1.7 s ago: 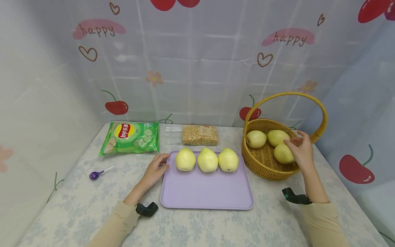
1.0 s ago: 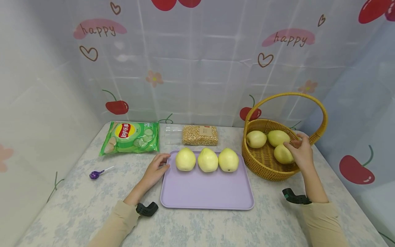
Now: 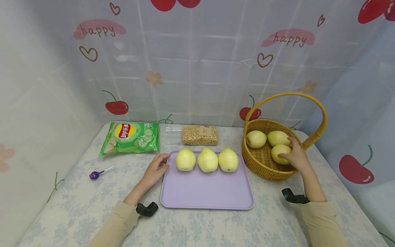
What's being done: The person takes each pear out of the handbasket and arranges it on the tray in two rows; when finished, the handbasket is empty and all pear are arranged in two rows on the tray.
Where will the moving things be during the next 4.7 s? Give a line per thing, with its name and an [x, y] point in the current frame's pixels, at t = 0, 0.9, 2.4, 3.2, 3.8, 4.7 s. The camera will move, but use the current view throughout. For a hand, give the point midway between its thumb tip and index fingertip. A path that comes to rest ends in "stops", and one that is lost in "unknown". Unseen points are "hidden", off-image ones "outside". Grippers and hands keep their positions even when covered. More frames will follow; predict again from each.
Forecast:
pale yellow pear: [281, 154] [272, 152] [274, 151] [257, 147] [217, 165] [188, 185]
right hand: [285, 145] [279, 143] [275, 143] [258, 140] [216, 159] [186, 180]

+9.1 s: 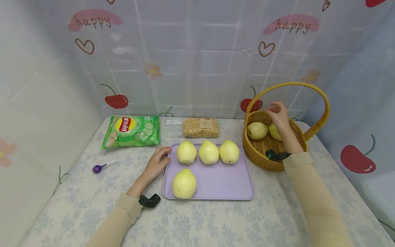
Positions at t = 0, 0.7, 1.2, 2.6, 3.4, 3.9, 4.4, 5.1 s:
pale yellow pear: [257, 130] [257, 130] [257, 130] [257, 132] [257, 132] [262, 124] [262, 126] [233, 152]
right hand: [268, 106] [265, 114] [263, 116] [257, 125] [256, 126] [263, 118] [263, 120] [234, 147]

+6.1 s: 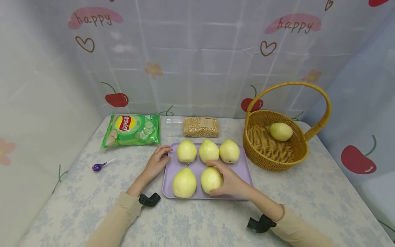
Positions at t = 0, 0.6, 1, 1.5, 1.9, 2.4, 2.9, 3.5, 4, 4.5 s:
right hand: [209, 178] [208, 178] [208, 178] [211, 178] [210, 179] [216, 166] [248, 128] [283, 104] [288, 111] [287, 115]

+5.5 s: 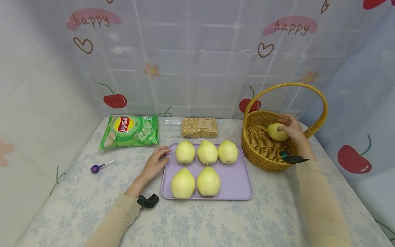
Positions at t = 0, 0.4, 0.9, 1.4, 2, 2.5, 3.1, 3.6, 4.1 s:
pale yellow pear: [278, 132] [275, 132] [273, 134] [275, 129] [272, 128] [262, 138] [244, 160] [236, 176] [236, 179]
right hand: [281, 120] [277, 122] [275, 125] [277, 120] [276, 118] [264, 129] [245, 150] [236, 166] [235, 168]

